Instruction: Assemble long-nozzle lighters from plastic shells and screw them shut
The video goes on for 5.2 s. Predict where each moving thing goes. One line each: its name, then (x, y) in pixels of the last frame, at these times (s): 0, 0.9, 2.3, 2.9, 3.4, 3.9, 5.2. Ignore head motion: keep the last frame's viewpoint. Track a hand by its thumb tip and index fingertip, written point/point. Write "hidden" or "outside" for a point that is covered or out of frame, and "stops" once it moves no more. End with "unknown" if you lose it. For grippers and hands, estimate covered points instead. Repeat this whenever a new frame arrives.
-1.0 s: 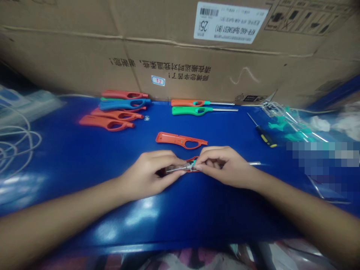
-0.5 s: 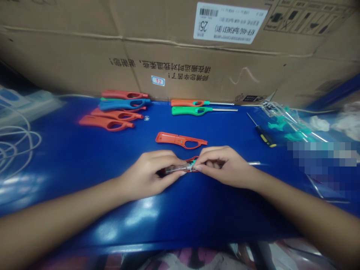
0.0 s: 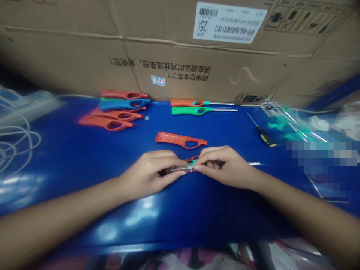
left hand: (184, 173)/(192, 167) (185, 172)/(190, 163) (184, 171)/(190, 165) (184, 169)/(189, 163) (182, 170)/(190, 162) (174, 173)/(178, 169) (177, 170)/(178, 169)
right hand: (196, 168)/(194, 171) (198, 162)/(199, 164) (196, 163)/(199, 167) (196, 162)/(197, 167) (196, 163)/(197, 167) (201, 163)/(198, 167) (205, 176)/(188, 162)

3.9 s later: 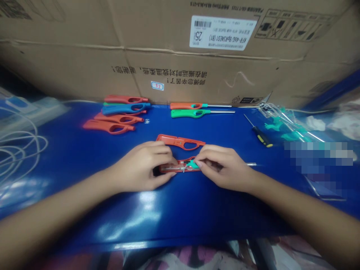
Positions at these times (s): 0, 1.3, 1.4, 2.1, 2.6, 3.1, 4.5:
left hand: (173, 173)/(177, 169) (176, 170)/(177, 170) (176, 170)/(175, 168) (179, 181)/(194, 171) (178, 177)/(194, 171) (179, 175)/(192, 170) (178, 173)/(192, 171)
right hand: (199, 163)/(196, 167) (204, 175)/(186, 162) (205, 167)/(193, 161) (205, 169)/(207, 171) (203, 169)/(205, 171) (201, 170)/(199, 169) (199, 171)/(194, 169)

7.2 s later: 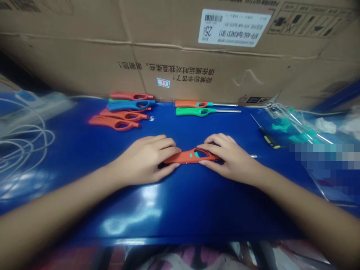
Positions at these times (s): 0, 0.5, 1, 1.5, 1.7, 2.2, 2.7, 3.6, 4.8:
orange lighter body with long metal nozzle: (190, 160) (190, 161) (190, 162) (191, 158) (192, 158) (194, 152) (194, 149) (193, 165) (192, 152)
orange plastic shell half: (188, 156) (188, 156) (188, 157) (190, 155) (191, 155) (192, 150) (192, 145) (190, 162) (190, 151)
left hand: (176, 163)/(179, 155) (177, 164)/(180, 156) (177, 166)/(178, 157) (180, 163)/(181, 155) (181, 164)/(183, 156) (182, 162)/(179, 154) (181, 148)/(171, 162) (187, 172)/(195, 161) (181, 160)/(187, 154)
right hand: (202, 162)/(197, 150) (202, 163)/(196, 151) (203, 163)/(197, 149) (207, 163)/(204, 157) (208, 160)/(205, 157) (212, 152)/(211, 148) (212, 155)/(208, 140) (203, 167)/(198, 164) (209, 152)/(209, 150)

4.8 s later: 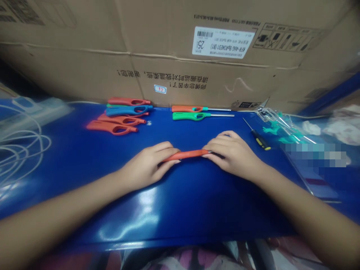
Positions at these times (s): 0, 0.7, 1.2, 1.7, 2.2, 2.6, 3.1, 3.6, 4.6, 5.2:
orange lighter body with long metal nozzle: (188, 154) (189, 150) (187, 156) (187, 160) (187, 159) (190, 156) (188, 159) (196, 155) (190, 157) (190, 157)
black and yellow screwdriver: (257, 138) (257, 138) (257, 138) (257, 138) (257, 138) (257, 138) (257, 138) (257, 138) (254, 131) (230, 129)
left hand: (178, 162)/(184, 156) (175, 157)/(181, 152) (181, 164)/(176, 169) (182, 168)/(176, 174) (181, 165)/(172, 172) (180, 163)/(186, 151) (179, 166)/(182, 155) (179, 163)/(182, 152) (161, 136)/(164, 132) (145, 128)/(146, 124)
right hand: (205, 154)/(204, 153) (216, 148)/(216, 145) (211, 158)/(205, 154) (211, 160)/(205, 160) (211, 160)/(205, 157) (210, 155)/(206, 153) (210, 157)/(212, 157) (216, 152)/(217, 150) (246, 131)/(257, 123) (231, 134)/(235, 135)

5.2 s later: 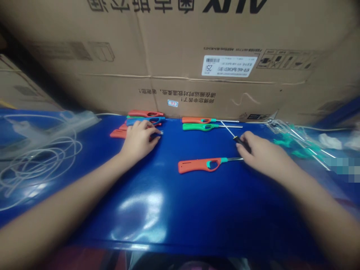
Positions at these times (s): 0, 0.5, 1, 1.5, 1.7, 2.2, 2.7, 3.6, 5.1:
black and yellow screwdriver: (238, 140) (226, 151) (214, 164) (211, 163) (211, 162) (213, 162) (216, 162) (225, 152) (223, 156)
small silver screw: hidden hidden (179, 148) (181, 151) (180, 148) (180, 148) (184, 154) (187, 166) (188, 172)
left hand: (158, 137)/(159, 134) (159, 137)/(160, 137) (178, 143)/(179, 147) (178, 149)/(179, 148) (179, 149)/(179, 147) (178, 146)/(182, 146) (187, 150)/(185, 157) (192, 170)/(186, 172) (193, 175)/(190, 176)
right hand: (239, 145)/(243, 145) (226, 157)/(230, 156) (215, 169)/(215, 167) (213, 169)/(212, 166) (213, 168)/(213, 165) (215, 167)/(213, 163) (218, 167)/(214, 162) (226, 148)/(228, 149) (223, 153)/(227, 143)

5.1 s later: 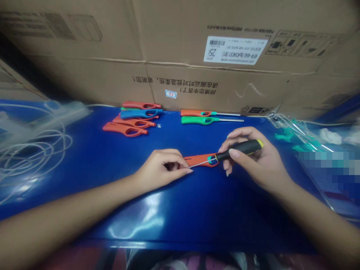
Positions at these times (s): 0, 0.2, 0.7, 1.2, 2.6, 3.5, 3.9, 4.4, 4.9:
orange lighter body with long metal nozzle: (201, 160) (200, 162) (200, 162) (200, 171) (200, 174) (204, 177) stops
black and yellow screwdriver: (229, 154) (228, 155) (229, 128) (219, 153) (215, 160) (211, 155) (211, 162) (216, 167) (208, 158)
left hand: (193, 171)/(190, 172) (194, 173)/(191, 173) (188, 176)/(194, 157) (194, 187)/(200, 166) (191, 185)/(203, 171) (196, 194)/(204, 175) (196, 192)/(203, 178) stops
right hand: (228, 150)/(231, 139) (227, 156)/(229, 132) (221, 131)/(239, 97) (212, 158)/(226, 130) (202, 170)/(209, 141) (214, 161)/(204, 129) (213, 165)/(206, 137) (214, 166)/(205, 147) (212, 165)/(204, 128)

